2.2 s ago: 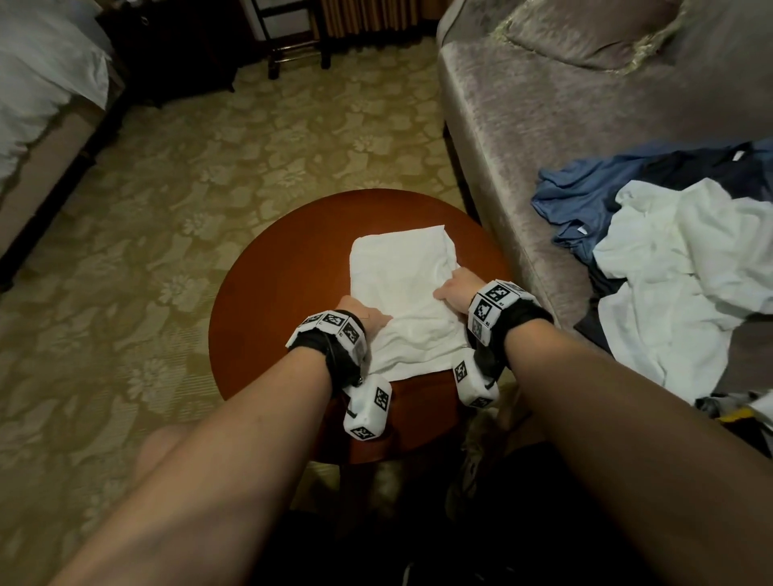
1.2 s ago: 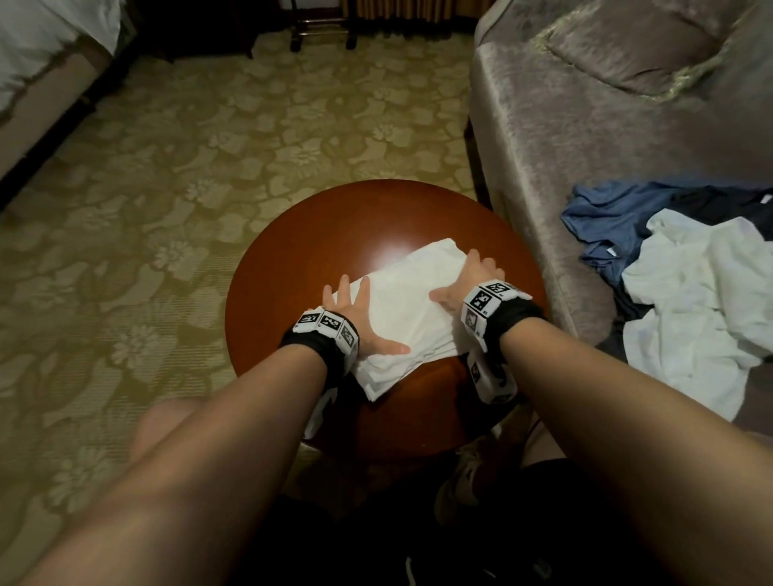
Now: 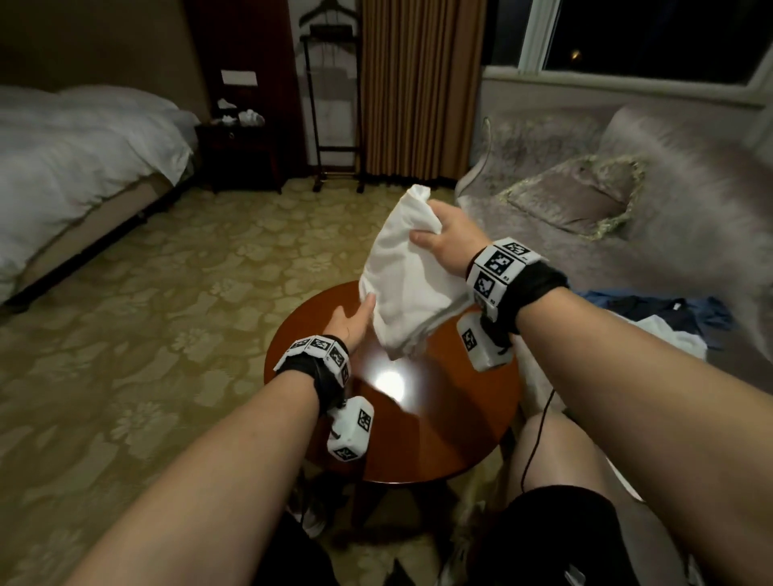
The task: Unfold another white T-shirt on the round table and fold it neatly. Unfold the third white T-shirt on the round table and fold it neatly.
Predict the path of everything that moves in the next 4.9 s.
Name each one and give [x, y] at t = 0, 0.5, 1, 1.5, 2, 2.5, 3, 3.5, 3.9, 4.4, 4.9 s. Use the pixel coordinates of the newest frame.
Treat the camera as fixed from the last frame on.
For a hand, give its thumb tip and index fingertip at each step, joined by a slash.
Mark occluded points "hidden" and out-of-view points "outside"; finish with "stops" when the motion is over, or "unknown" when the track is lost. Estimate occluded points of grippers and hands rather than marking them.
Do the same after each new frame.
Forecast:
folded white T-shirt: [408, 275] [530, 233] outside outside outside outside outside stops
white T-shirt with "I'M OK" print: [667, 336] [667, 336] [667, 336] [667, 336] [667, 336] [667, 336] [667, 336] [667, 336] [654, 342] [651, 334] [683, 312]
left hand: [378, 287]/[340, 305] [489, 238]/[452, 250] [757, 342]/[651, 270] outside outside outside/[749, 474] outside/[742, 470] [632, 355]/[603, 365] [543, 339]/[527, 352] [545, 330]/[533, 344] [589, 282]/[549, 255]
right hand: [410, 232]/[405, 220] [597, 176]/[595, 169] outside outside outside outside [772, 501]/outside [688, 366]/[715, 380] [602, 395]/[600, 388] [627, 376]/[643, 377] [689, 225]/[678, 239]

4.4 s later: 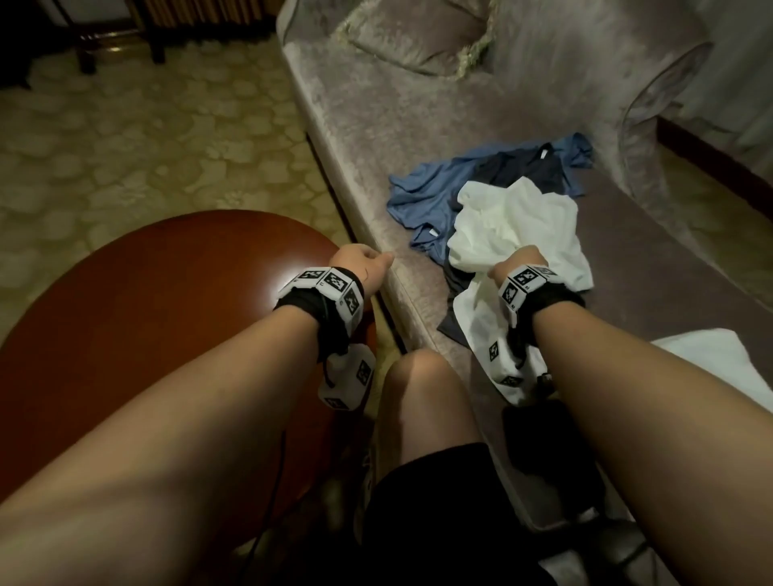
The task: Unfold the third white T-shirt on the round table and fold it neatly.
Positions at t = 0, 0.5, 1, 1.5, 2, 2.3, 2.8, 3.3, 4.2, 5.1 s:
white T-shirt with "I'M OK" print: [507, 248] [495, 238] outside outside [11, 372] [10, 354] [44, 352] [36, 351] [126, 307] [116, 334]
left hand: [391, 251]/[383, 270] [402, 200]/[341, 154] unknown
right hand: [496, 272]/[512, 266] [546, 48]/[533, 77] unknown

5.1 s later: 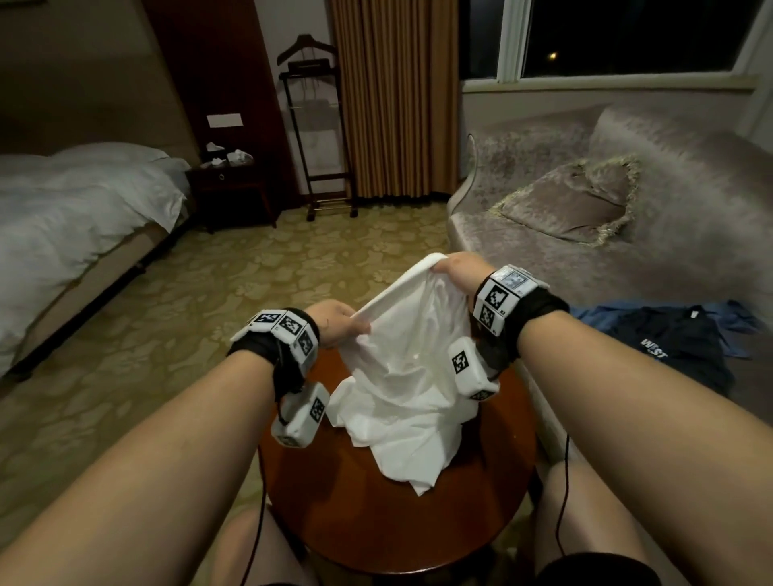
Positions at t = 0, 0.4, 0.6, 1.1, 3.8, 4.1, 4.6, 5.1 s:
white T-shirt with "I'M OK" print: [406, 375] [405, 374] [404, 379] [402, 384] [414, 469] [408, 454] [404, 443] [406, 440]
left hand: [371, 326]/[367, 334] [317, 245]/[327, 274] [258, 246]/[268, 250] [176, 212]/[190, 214] [288, 431]/[263, 438] [327, 402]/[313, 384] [368, 381]/[341, 353] [351, 349]/[343, 347]
right hand: [430, 265]/[431, 270] [453, 290]/[460, 287] [501, 295]/[514, 292] [513, 241]/[513, 260] [552, 376]/[557, 387] [482, 381]/[491, 374] [430, 342]/[443, 327] [437, 329]/[439, 333]

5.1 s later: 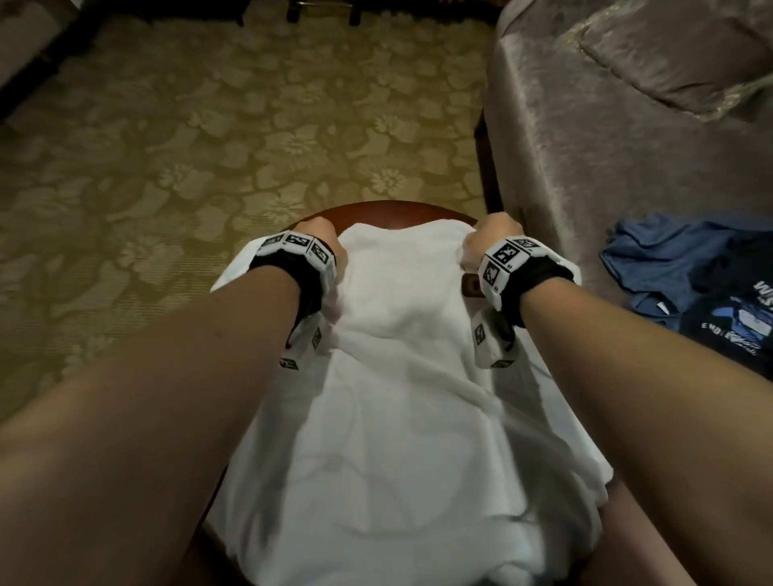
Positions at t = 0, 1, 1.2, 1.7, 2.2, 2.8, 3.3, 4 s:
white T-shirt with "I'M OK" print: [408, 387] [406, 407] [407, 406] [410, 411] [384, 470] [434, 524] outside outside
left hand: [339, 249]/[328, 242] [374, 271]/[349, 262] [341, 270]/[333, 272] [298, 182]/[306, 203] [325, 155]/[327, 206] [253, 59]/[268, 145] unknown
right hand: [479, 236]/[478, 240] [447, 263]/[465, 259] [463, 275]/[463, 282] [522, 241]/[515, 243] [406, 294]/[421, 287] [608, 124]/[589, 158] outside/[766, 40] outside

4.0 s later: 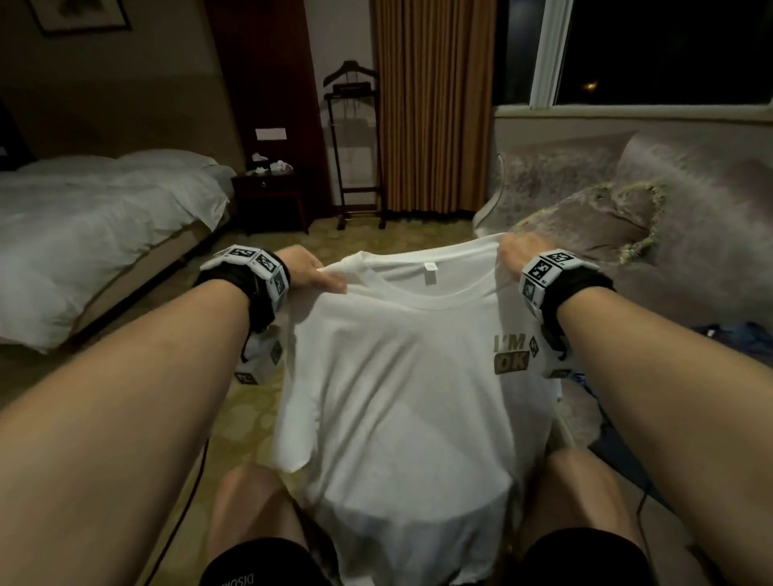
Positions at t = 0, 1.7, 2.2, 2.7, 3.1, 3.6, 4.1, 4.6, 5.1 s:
white T-shirt with "I'M OK" print: [420, 411] [400, 425] [396, 423] [390, 419] [392, 416] [401, 418] [397, 423] [400, 422] [411, 431]
left hand: [346, 283]/[321, 292] [291, 358]/[283, 368] [285, 374]/[277, 376] [276, 342]/[283, 343] [309, 352]/[305, 340] [349, 335]/[354, 329] [365, 389]/[336, 354] [359, 384]/[338, 347] [467, 394]/[445, 346]
right hand: [511, 245]/[511, 246] [350, 400]/[358, 354] [346, 393]/[359, 349] [344, 390]/[360, 347] [344, 377]/[361, 343] [413, 372]/[409, 375] [392, 380]/[387, 356] [439, 352]/[441, 349] [519, 353]/[527, 355]

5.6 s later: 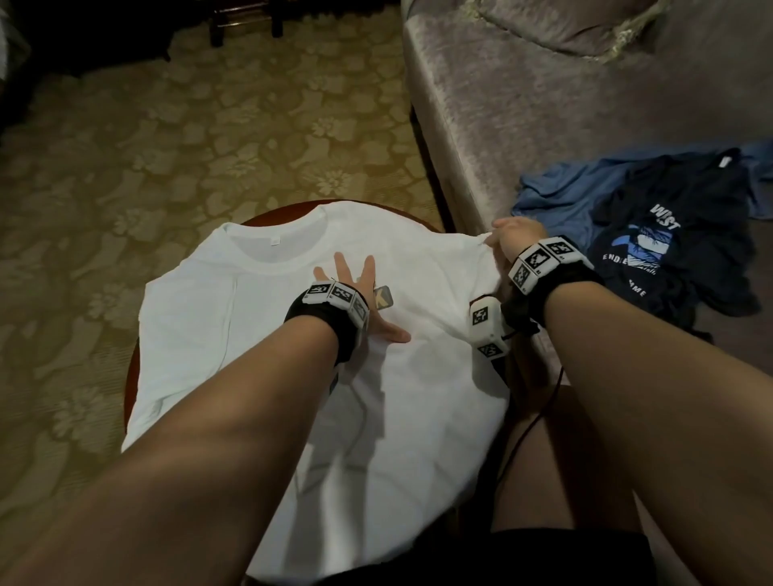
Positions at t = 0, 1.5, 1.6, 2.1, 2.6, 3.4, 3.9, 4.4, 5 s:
left hand: [409, 338]/[368, 257] [411, 337]/[369, 258] [411, 339]/[369, 260] [414, 315]/[367, 260] [414, 330]/[366, 257] [325, 275]/[315, 257] [383, 252]/[370, 227] [324, 238]/[327, 249] [385, 266]/[356, 245]
right hand: [496, 233]/[489, 221] [491, 227]/[495, 237] [494, 216]/[497, 233] [494, 239]/[483, 217] [501, 225]/[501, 207] [415, 233]/[413, 233] [423, 254]/[432, 251] [417, 250]/[413, 258] [410, 223]/[408, 218]

